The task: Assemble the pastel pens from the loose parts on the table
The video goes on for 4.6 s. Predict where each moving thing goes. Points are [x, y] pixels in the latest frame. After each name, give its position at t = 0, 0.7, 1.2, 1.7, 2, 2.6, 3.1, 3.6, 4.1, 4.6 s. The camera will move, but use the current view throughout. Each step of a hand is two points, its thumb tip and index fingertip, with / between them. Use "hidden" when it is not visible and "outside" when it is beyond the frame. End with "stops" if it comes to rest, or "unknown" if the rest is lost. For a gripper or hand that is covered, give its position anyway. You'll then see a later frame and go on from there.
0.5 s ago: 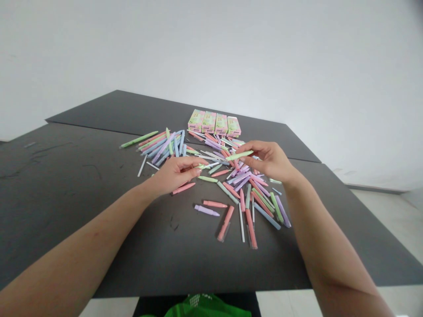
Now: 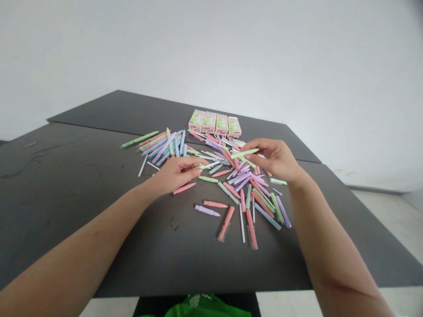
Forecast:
light green pen barrel: [245, 152] [231, 161] [223, 165] [221, 166] [218, 169] [218, 167] [217, 168] [213, 171] stops
light green pen end with refill: [202, 166] [204, 169] [205, 170] [203, 171] [199, 172] [197, 170] stops
right hand: [245, 158]/[241, 153] [234, 166]/[228, 161] [225, 168]/[221, 167] [221, 169]/[217, 168] [219, 169]/[218, 173] [224, 171]/[224, 164] [221, 171]/[220, 170] [219, 167]/[221, 179] [219, 170]/[219, 179] [219, 173]/[217, 172]

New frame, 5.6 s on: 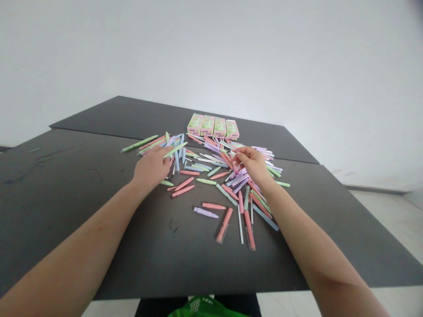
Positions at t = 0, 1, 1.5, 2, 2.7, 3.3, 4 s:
light green pen barrel: [176, 149] [173, 165] hidden hidden hidden hidden [166, 169]
light green pen end with refill: [165, 156] [136, 183] [140, 182] stops
pale blue pen barrel: [223, 191] [223, 191] [223, 191] [223, 191] [223, 191] [221, 190] [221, 166]
left hand: [168, 157]/[173, 149] [170, 158]/[176, 155] [174, 160]/[182, 157] [179, 162]/[187, 160] [178, 161]/[186, 160] [181, 163]/[188, 161] [211, 178]/[215, 169]
right hand: [235, 154]/[235, 153] [224, 163]/[220, 165] [222, 156]/[221, 157] [211, 164]/[209, 165] [219, 165]/[217, 165] [223, 194]/[229, 194] [221, 168]/[222, 167]

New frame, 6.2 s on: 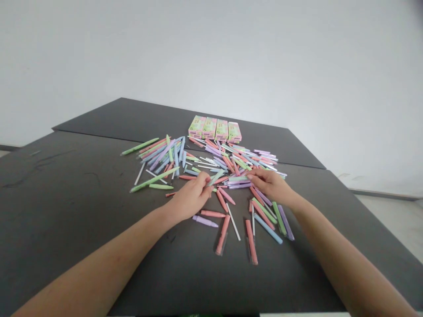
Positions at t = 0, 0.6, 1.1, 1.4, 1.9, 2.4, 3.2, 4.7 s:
pale blue pen barrel: [215, 177] [220, 176] [221, 182] [213, 174] [211, 170] [199, 161] [212, 181] [223, 193]
left hand: [211, 187]/[211, 186] [214, 186]/[212, 182] [216, 183]/[216, 182] [211, 172]/[207, 173] [206, 169]/[207, 169] [196, 162]/[193, 164] [208, 173]/[204, 177] [220, 196]/[221, 199]
right hand: [249, 177]/[246, 181] [259, 172]/[252, 173] [253, 176]/[255, 177] [256, 173]/[258, 176] [250, 177]/[255, 181] [259, 174]/[259, 176] [221, 187]/[215, 188] [241, 176]/[231, 169]

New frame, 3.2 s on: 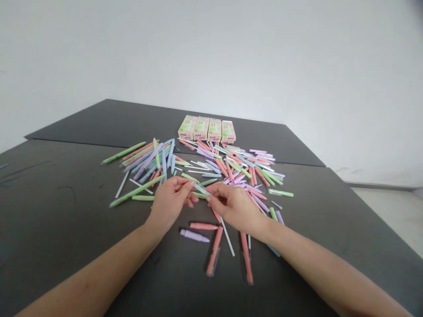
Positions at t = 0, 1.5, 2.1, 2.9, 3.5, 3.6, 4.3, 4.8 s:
pale blue pen barrel: [202, 189] [214, 203] [214, 203] [212, 209] [211, 208] [211, 204] [204, 183] [203, 181]
small pale pen plunger: hidden hidden hidden hidden [199, 155] [205, 156] [228, 185] [224, 197]
left hand: [196, 182]/[193, 186] [210, 207]/[213, 210] [211, 209]/[214, 210] [211, 214]/[217, 215] [210, 212]/[217, 213] [210, 209]/[213, 212] [204, 192]/[206, 194] [204, 191]/[205, 193]
right hand: [210, 198]/[205, 199] [235, 182]/[224, 173] [214, 168]/[204, 169] [179, 174]/[178, 177] [198, 154]/[199, 157] [206, 157]/[205, 155] [230, 196]/[223, 178] [230, 191]/[228, 185]

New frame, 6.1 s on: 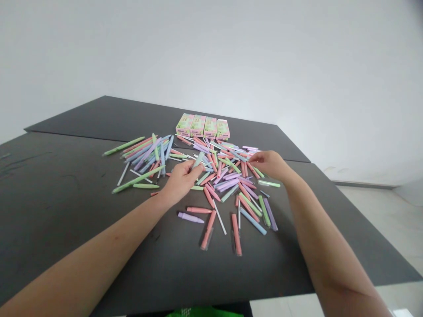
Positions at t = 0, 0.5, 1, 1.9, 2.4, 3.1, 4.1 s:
pale blue pen barrel: [198, 160] [199, 162] [200, 164] [202, 168] [202, 168] [202, 170] [203, 172]
right hand: [252, 164]/[249, 164] [249, 174]/[245, 176] [259, 181]/[257, 182] [230, 173]/[226, 167] [227, 175]/[220, 170] [224, 175]/[216, 172] [224, 175]/[217, 176]

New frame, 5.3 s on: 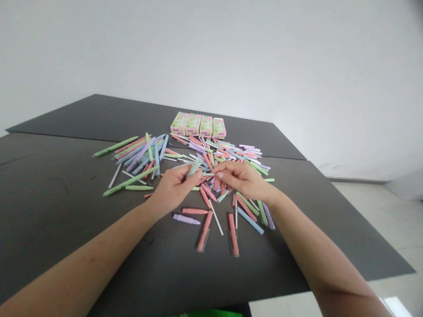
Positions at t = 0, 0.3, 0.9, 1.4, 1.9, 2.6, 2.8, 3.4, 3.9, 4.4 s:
pale blue pen barrel: [195, 167] [195, 167] [193, 165] [195, 167] [200, 171] [205, 169] [206, 170] [201, 172] stops
small pale pen plunger: [208, 174] [208, 174] [207, 171] [208, 174] [208, 177] [213, 166] [221, 160] [214, 168] [210, 171] [208, 180]
left hand: [202, 175]/[200, 183] [202, 175]/[200, 184] [200, 174]/[199, 181] [200, 174]/[199, 183] [206, 178]/[207, 183] [207, 175]/[209, 181] [204, 172]/[209, 181] [210, 180]/[210, 183] [208, 179]/[208, 183] [209, 181]/[207, 187]
right hand: [219, 177]/[212, 178] [218, 177]/[212, 178] [218, 179]/[211, 178] [219, 178]/[210, 177] [216, 179]/[208, 178] [212, 173]/[211, 176] [218, 166]/[217, 168] [210, 175]/[207, 176] [215, 169]/[206, 169] [212, 176]/[205, 178]

